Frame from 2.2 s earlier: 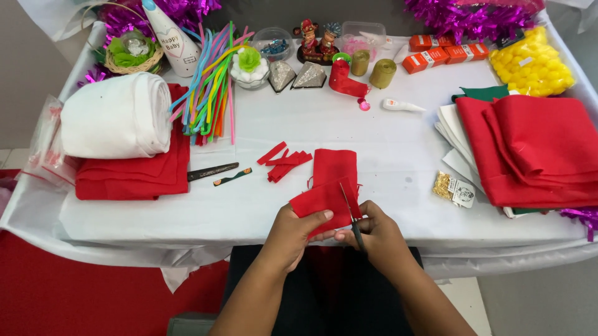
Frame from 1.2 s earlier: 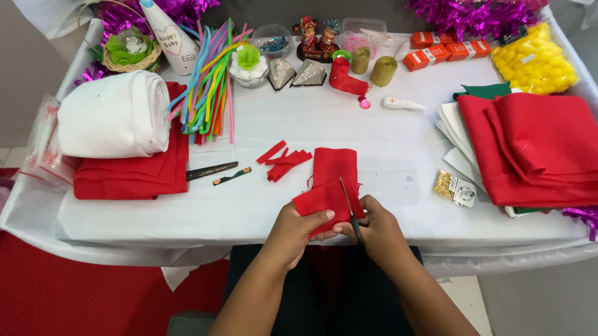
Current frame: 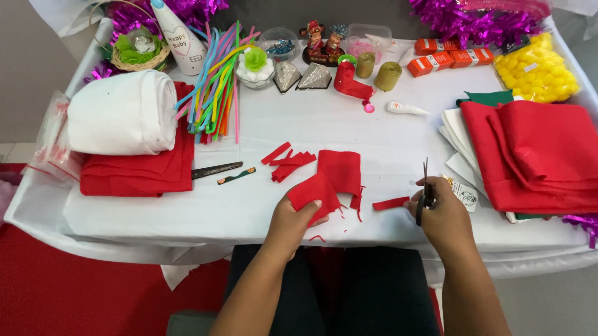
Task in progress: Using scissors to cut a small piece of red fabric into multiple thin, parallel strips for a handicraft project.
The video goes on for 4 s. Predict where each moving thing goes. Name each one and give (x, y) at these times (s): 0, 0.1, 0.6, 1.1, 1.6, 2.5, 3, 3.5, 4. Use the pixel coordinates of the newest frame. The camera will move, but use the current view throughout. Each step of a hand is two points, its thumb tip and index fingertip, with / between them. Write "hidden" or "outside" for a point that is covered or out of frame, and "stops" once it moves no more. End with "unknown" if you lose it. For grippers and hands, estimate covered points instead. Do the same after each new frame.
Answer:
black-handled scissors: (425, 193) (410, 197) (412, 203) (368, 245) (383, 227) (379, 231) (400, 214) (394, 195) (361, 234)
thin red felt strip: (391, 203) (390, 204) (376, 199) (344, 220) (347, 218) (343, 209) (351, 212) (356, 225) (337, 208)
left hand: (321, 201)/(311, 184) (323, 202)/(312, 177) (308, 198)/(305, 174) (343, 210)/(347, 185) (345, 193)/(337, 171) (343, 207)/(336, 178) (344, 214)/(337, 179) (356, 227)/(364, 211) (335, 212)/(332, 183)
right hand: (406, 206)/(418, 186) (400, 207)/(410, 185) (386, 210)/(400, 194) (349, 236)/(356, 229) (354, 237)/(370, 225) (351, 240)/(362, 227) (368, 216)/(387, 207) (360, 203)/(377, 189) (341, 243)/(351, 238)

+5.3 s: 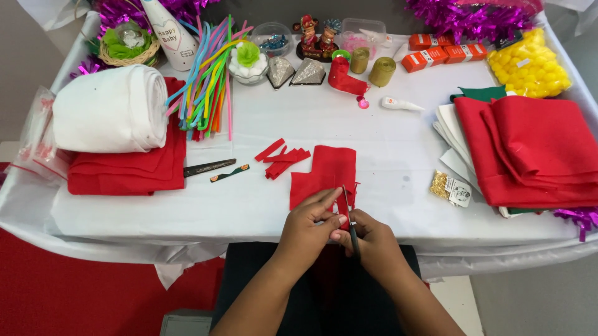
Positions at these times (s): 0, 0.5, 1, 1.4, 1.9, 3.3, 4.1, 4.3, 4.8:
black-handled scissors: (351, 225) (357, 228) (359, 234) (348, 238) (349, 241) (358, 242) (363, 235) (383, 219) (366, 220)
thin red felt strip: (342, 209) (341, 209) (323, 192) (328, 195) (330, 195) (341, 203) (337, 203) (336, 201) (339, 218)
left hand: (343, 218)/(342, 189) (341, 216)/(338, 188) (323, 203)/(312, 167) (331, 211)/(319, 172) (331, 213)/(321, 174) (342, 220)/(336, 181) (334, 208)/(334, 181) (325, 200)/(331, 181) (342, 206)/(341, 191)
right hand: (331, 233)/(346, 238) (340, 234)/(345, 231) (343, 242)/(347, 244) (331, 253)/(340, 249) (331, 250)/(342, 248) (338, 250)/(350, 250) (343, 243)/(352, 244) (357, 227)/(367, 216) (340, 232)/(351, 220)

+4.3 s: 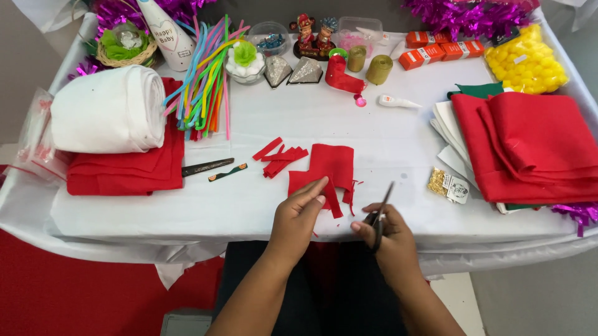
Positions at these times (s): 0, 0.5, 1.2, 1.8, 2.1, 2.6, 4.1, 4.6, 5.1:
black-handled scissors: (379, 217) (363, 218) (383, 207) (376, 210) (376, 211) (374, 213) (401, 212) stops
thin red felt strip: (333, 199) (336, 216) (348, 205) hidden hidden hidden (347, 214) stops
thin red felt strip: (268, 148) (268, 148) (268, 148) (268, 148) (268, 148) hidden (344, 216) (339, 216) (337, 216)
left hand: (321, 198)/(328, 179) (338, 203)/(338, 189) (342, 210)/(345, 195) (258, 144)/(266, 120) (261, 139)/(268, 116) (266, 151)/(269, 149) (343, 228)/(343, 210) (338, 224)/(336, 205) (333, 217)/(334, 201)
right hand: (354, 225)/(364, 213) (338, 230)/(348, 218) (353, 215)/(370, 202) (350, 216)/(362, 206) (349, 217)/(361, 206) (348, 218)/(360, 208) (369, 214)/(393, 200) (366, 213)/(392, 200) (365, 212)/(392, 200)

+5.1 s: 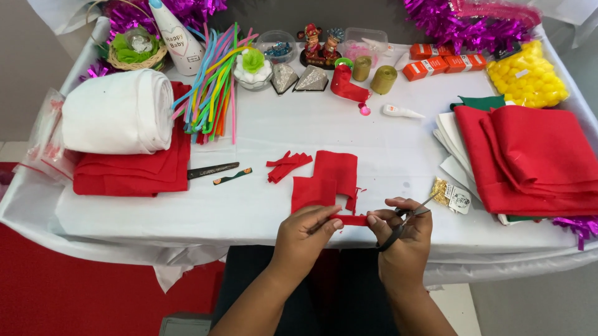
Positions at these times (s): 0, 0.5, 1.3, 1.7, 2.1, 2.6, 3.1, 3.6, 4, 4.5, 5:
black-handled scissors: (404, 221) (399, 218) (394, 217) (392, 217) (392, 217) (391, 217) (393, 215) (388, 219) (380, 219) (387, 218) (386, 218)
thin red felt strip: (350, 220) (346, 215) (344, 214) (344, 215) (344, 215) (344, 215) (338, 209) (350, 227) (346, 227) (346, 221) (346, 216)
thin red felt strip: (350, 220) (346, 215) (343, 214) (343, 215) (343, 215) (343, 215) (338, 210) (350, 227) (346, 228) (345, 222) (346, 217)
left hand: (340, 223)/(341, 206) (331, 216)/(322, 187) (330, 216)/(323, 190) (331, 217)/(322, 190) (331, 218)/(322, 190) (330, 216)/(321, 189) (328, 218)/(331, 201) (344, 229)/(349, 214) (347, 235)/(354, 224) (346, 229)/(347, 204) (339, 227)/(347, 201)
right hand: (371, 219)/(399, 207) (370, 224)/(393, 206) (368, 216)/(391, 203) (365, 217)/(387, 203) (364, 217)/(388, 204) (365, 219)/(387, 204) (371, 213)/(385, 205) (361, 223)/(383, 206) (354, 224)/(373, 205) (358, 219)/(380, 204) (357, 218)/(379, 205)

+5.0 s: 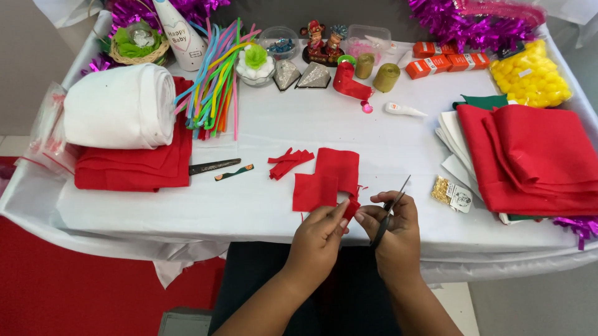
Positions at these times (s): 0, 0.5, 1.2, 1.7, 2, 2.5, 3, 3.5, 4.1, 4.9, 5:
black-handled scissors: (388, 216) (395, 211) (394, 204) (394, 202) (385, 205) (383, 215) (355, 249) (370, 249) (375, 240) (374, 233) (375, 233)
thin red felt strip: (349, 214) (357, 223) (357, 226) (358, 224) (354, 227) (335, 203) (328, 193) (340, 201) (346, 201) stops
thin red felt strip: (349, 214) (357, 223) (357, 226) (358, 224) (354, 227) (335, 203) (328, 193) (340, 201) (346, 201) stops
left hand: (341, 224)/(349, 198) (351, 233)/(349, 197) (353, 228)/(346, 226) (356, 242)/(345, 234) (350, 232)/(359, 228) (337, 217)/(335, 195) (329, 209)/(327, 186) (339, 218)/(348, 194) (338, 215)/(349, 192) (339, 211)/(351, 189) (341, 210)/(350, 188)
right hand: (359, 215)/(381, 203) (367, 210)/(391, 197) (366, 209)/(384, 196) (366, 209)/(387, 194) (359, 212)/(376, 196) (359, 218)/(367, 206) (336, 259)/(341, 251) (361, 274)/(354, 256) (364, 261)/(358, 240) (365, 255)/(361, 234) (364, 256)/(361, 233)

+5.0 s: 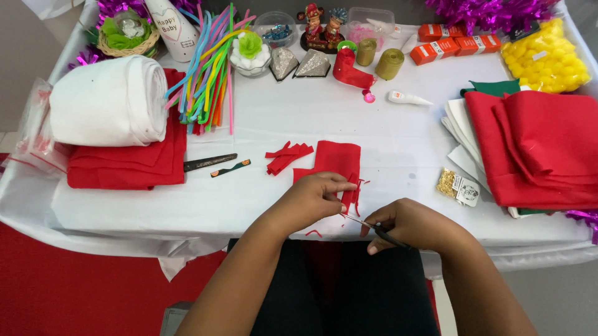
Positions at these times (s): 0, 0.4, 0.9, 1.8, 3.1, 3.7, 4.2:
black-handled scissors: (377, 230) (387, 230) (376, 224) (370, 226) (369, 214) (351, 243) (350, 242)
thin red felt strip: (349, 194) (344, 180) (350, 204) (355, 209) (338, 210) (329, 197) (333, 198)
thin red felt strip: (349, 194) (344, 180) (350, 204) (355, 209) (338, 210) (329, 197) (333, 198)
left hand: (341, 208)/(352, 184) (342, 200)/(347, 170) (349, 223)/(352, 186) (357, 228)/(355, 191) (338, 210)/(336, 191) (329, 207)/(323, 179) (335, 212)/(329, 179)
right hand: (366, 254)/(363, 229) (374, 248)/(373, 230) (355, 234)/(361, 226) (352, 229)/(355, 229) (346, 224)/(354, 211) (332, 253)/(341, 249) (330, 253)/(341, 252)

